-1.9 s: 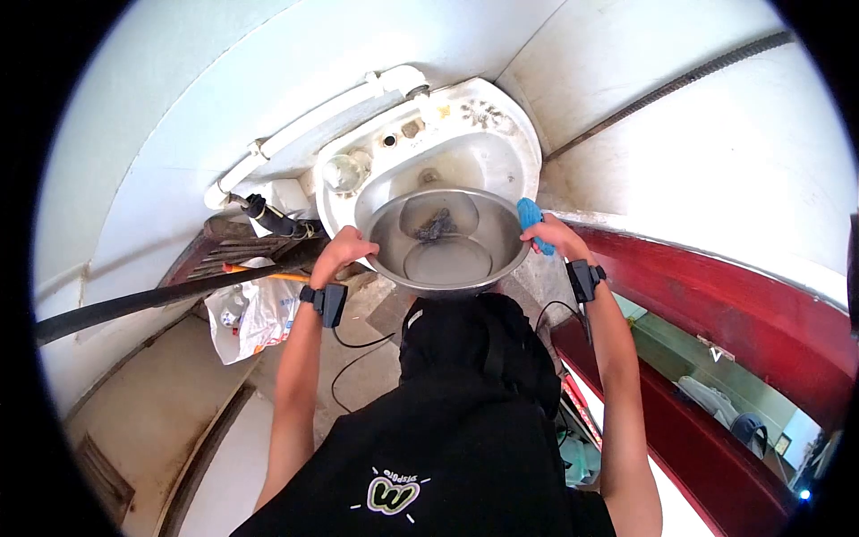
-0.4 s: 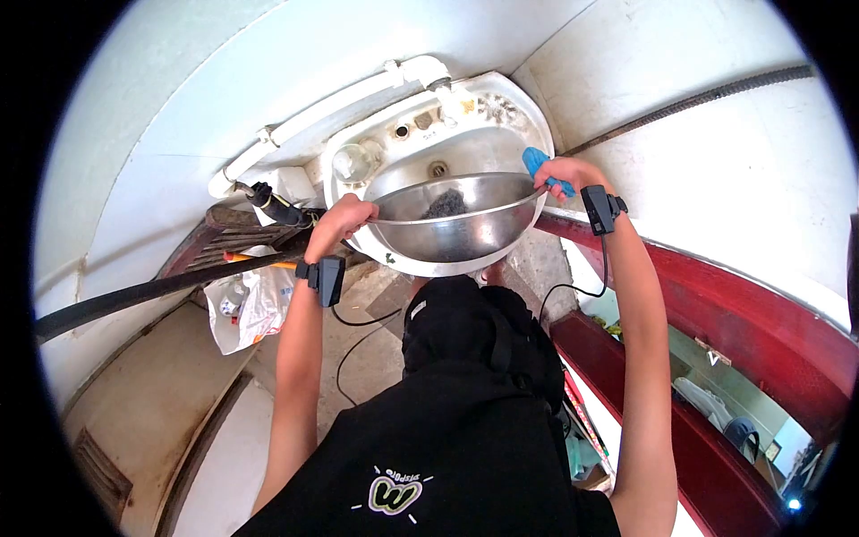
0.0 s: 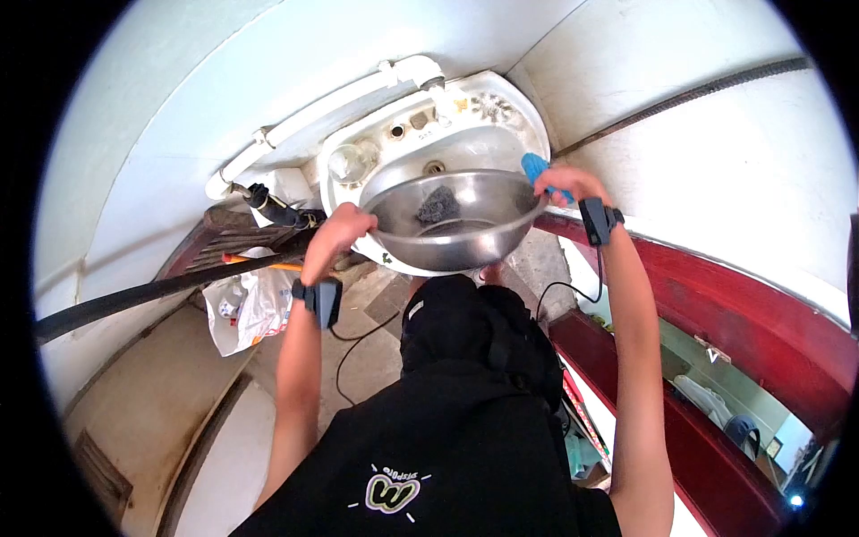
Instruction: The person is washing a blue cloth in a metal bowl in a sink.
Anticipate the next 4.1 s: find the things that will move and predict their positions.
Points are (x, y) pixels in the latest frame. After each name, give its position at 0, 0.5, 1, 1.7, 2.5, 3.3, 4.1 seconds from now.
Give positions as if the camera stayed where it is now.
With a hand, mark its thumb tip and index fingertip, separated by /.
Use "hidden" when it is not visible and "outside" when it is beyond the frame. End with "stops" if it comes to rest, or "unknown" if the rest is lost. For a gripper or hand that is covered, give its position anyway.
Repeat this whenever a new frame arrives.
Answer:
blue cloth: (538, 170) (535, 195) (530, 200) (532, 224) (529, 225) (524, 233) (524, 234)
steel wool scourer: (438, 205) (437, 165) (442, 169) (442, 170) (446, 181) stops
left hand: (373, 220)/(365, 227) (392, 238)/(368, 222) (395, 237)/(371, 225) (474, 117)/(447, 94) (483, 113)/(437, 94) stops
right hand: (538, 186)/(546, 185) (531, 209)/(538, 206) (528, 212)/(534, 205) (517, 234)/(525, 243) (514, 237)/(521, 245) (510, 249)/(518, 254) (508, 249)/(515, 252)

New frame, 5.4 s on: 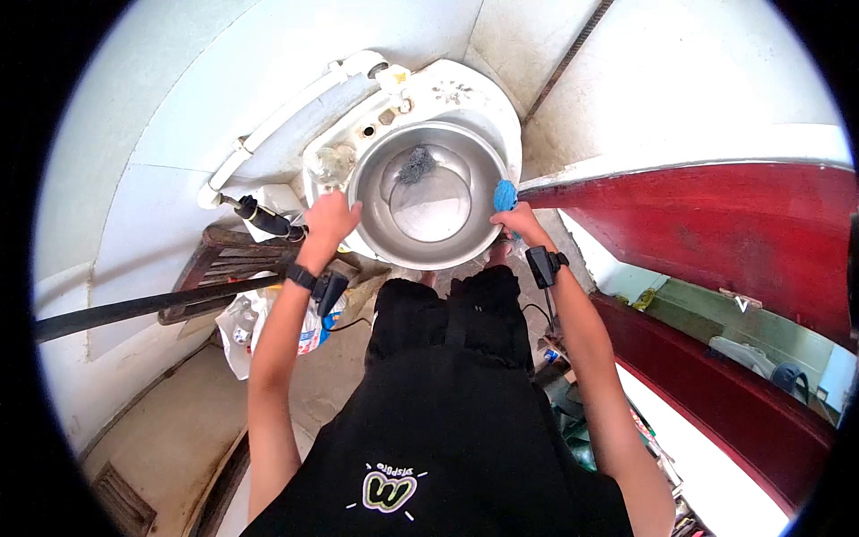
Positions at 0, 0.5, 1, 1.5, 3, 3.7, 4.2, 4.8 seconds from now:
stainless steel bowl: (429, 196) (427, 196) (434, 189) (450, 196) (445, 222) (449, 217) (452, 213) (441, 207)
blue cloth: (505, 197) (507, 198) (520, 189) (538, 195) (526, 190) (525, 171) (523, 163) (501, 139)
steel wool scourer: (415, 166) (411, 163) (409, 171) (420, 188) (428, 207) (423, 203) (428, 196) (424, 192)
left hand: (361, 202)/(343, 198) (369, 233)/(364, 221) (376, 234)/(364, 225) (391, 238)/(382, 230) (383, 256)/(369, 268) (387, 246)/(370, 259) (387, 233)/(375, 243) (377, 218)/(365, 226)
right hand: (492, 215)/(500, 217) (492, 215)/(499, 216) (505, 207)/(511, 206) (522, 211)/(529, 211) (521, 213)/(529, 214) (523, 192)/(533, 196) (525, 183)/(532, 183) (508, 155)/(516, 152)

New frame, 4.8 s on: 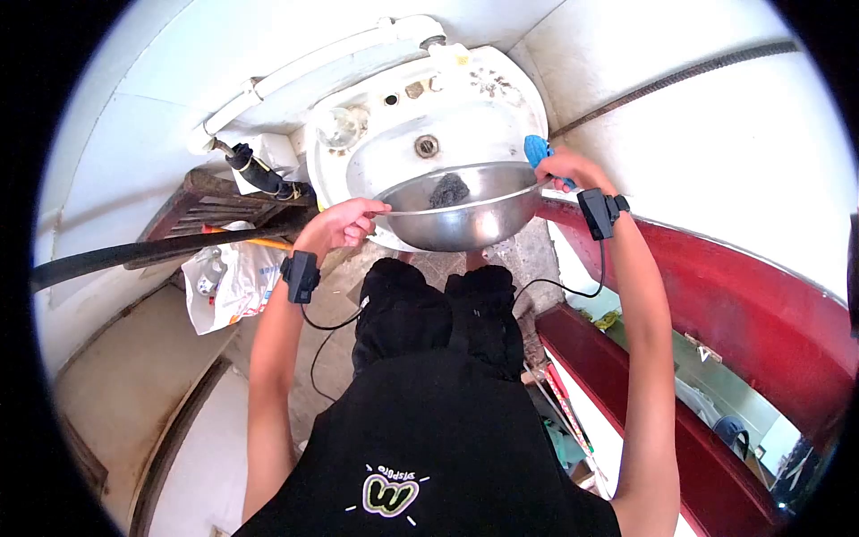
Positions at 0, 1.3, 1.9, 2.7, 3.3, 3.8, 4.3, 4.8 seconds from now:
stainless steel bowl: (458, 207) (443, 176) stops
blue cloth: (538, 153) (529, 180) (525, 181) (522, 174) (465, 195) (453, 193) (429, 150) (424, 169)
steel wool scourer: (448, 191) (432, 129) (435, 139) stops
left hand: (386, 203)/(372, 209) (381, 215)/(376, 209) (387, 219)/(376, 221) (440, 78)/(420, 43) (457, 75)/(430, 51) (467, 75)/(436, 54) (481, 72)/(435, 61) (487, 78)/(429, 74)
right hand: (540, 172)/(549, 171) (521, 195)/(531, 199) (518, 196)/(528, 199) (512, 193)/(524, 185) (472, 193)/(465, 201) (457, 196)/(455, 199) (447, 153)/(442, 169) (460, 172)/(445, 177)

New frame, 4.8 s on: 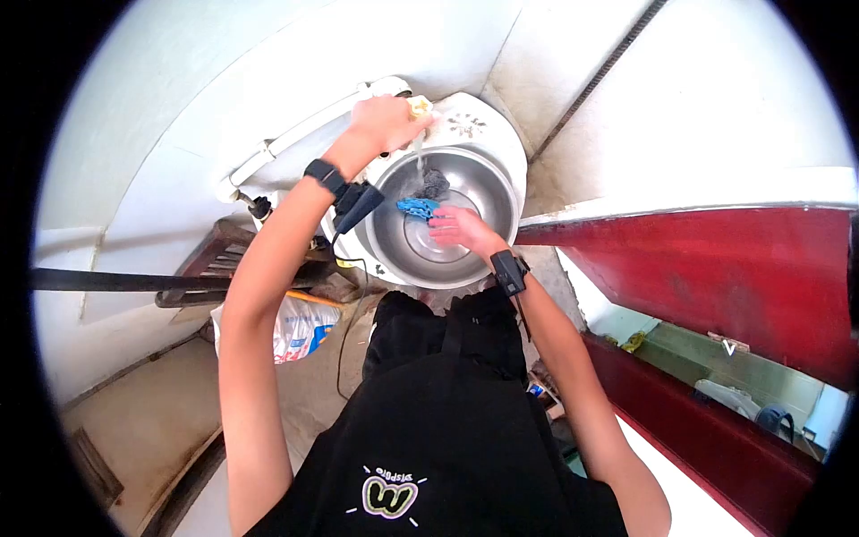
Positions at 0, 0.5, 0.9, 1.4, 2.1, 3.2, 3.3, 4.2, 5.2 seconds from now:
left hand: (439, 117)/(398, 122) (379, 150)/(391, 169) (350, 190)/(358, 192) (362, 191)/(372, 193) (410, 129)/(434, 139) (429, 128)/(441, 146) (427, 124)/(441, 138) (424, 137)/(425, 154) (401, 136)/(419, 136)
right hand: (444, 203)/(433, 211) (432, 142)/(421, 153) (404, 135)/(396, 158) (394, 159)/(399, 171) (456, 197)/(447, 194) (497, 207)/(488, 205) (502, 205)/(493, 204) (496, 216)/(488, 215) (458, 142)/(455, 147)

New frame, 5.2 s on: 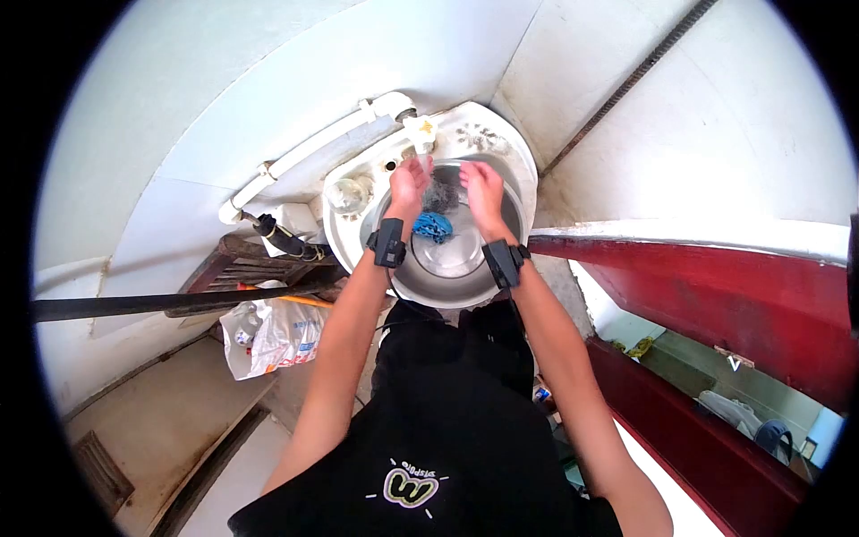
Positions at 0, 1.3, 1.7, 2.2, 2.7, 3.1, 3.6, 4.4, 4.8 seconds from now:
left hand: (407, 154)/(425, 152) (410, 145)/(420, 142) (407, 141)/(421, 136) (419, 204)/(427, 199) (407, 193)/(423, 185) (397, 151)/(419, 142) (395, 142)/(418, 129) (406, 195)/(420, 195) (401, 154)/(420, 146)
right hand: (466, 163)/(463, 167) (440, 142)/(427, 142) (437, 140)/(425, 139) (443, 203)/(426, 200) (451, 193)/(429, 188) (449, 151)/(425, 142) (450, 139)/(423, 133) (455, 198)/(442, 198) (456, 151)/(434, 148)

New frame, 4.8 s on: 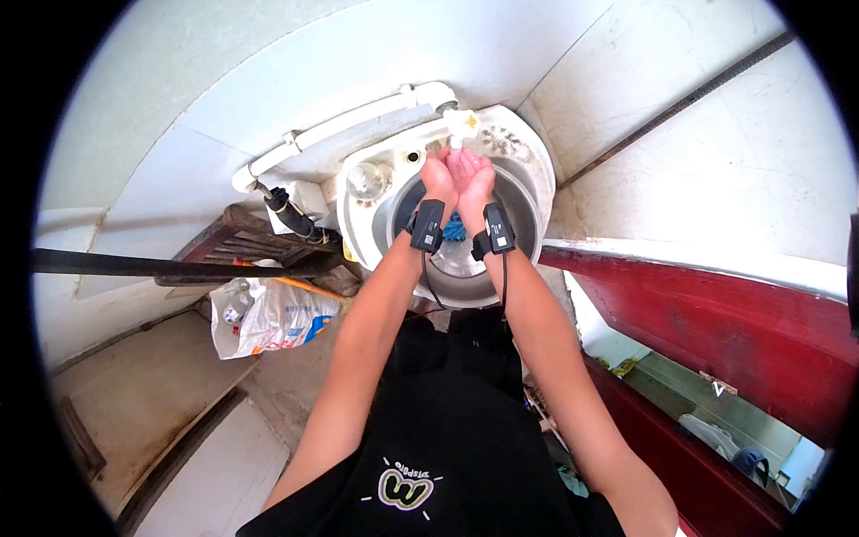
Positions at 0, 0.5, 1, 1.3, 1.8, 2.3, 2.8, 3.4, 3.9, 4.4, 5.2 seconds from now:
left hand: (432, 146)/(452, 140) (424, 135)/(453, 125) (427, 131)/(455, 118) (426, 127)/(453, 113) (426, 138)/(448, 126) (430, 204)/(450, 196) (435, 186)/(449, 180) (423, 129)/(448, 116) (424, 126)/(450, 112) (431, 178)/(448, 170) (417, 184)/(427, 184)
right hand: (487, 152)/(464, 145) (488, 139)/(461, 130) (482, 133)/(463, 126) (484, 128)/(463, 119) (480, 140)/(456, 131) (472, 210)/(455, 202) (478, 188)/(460, 184) (476, 133)/(462, 127) (478, 127)/(458, 116) (475, 184)/(454, 173) (494, 237)/(488, 238)

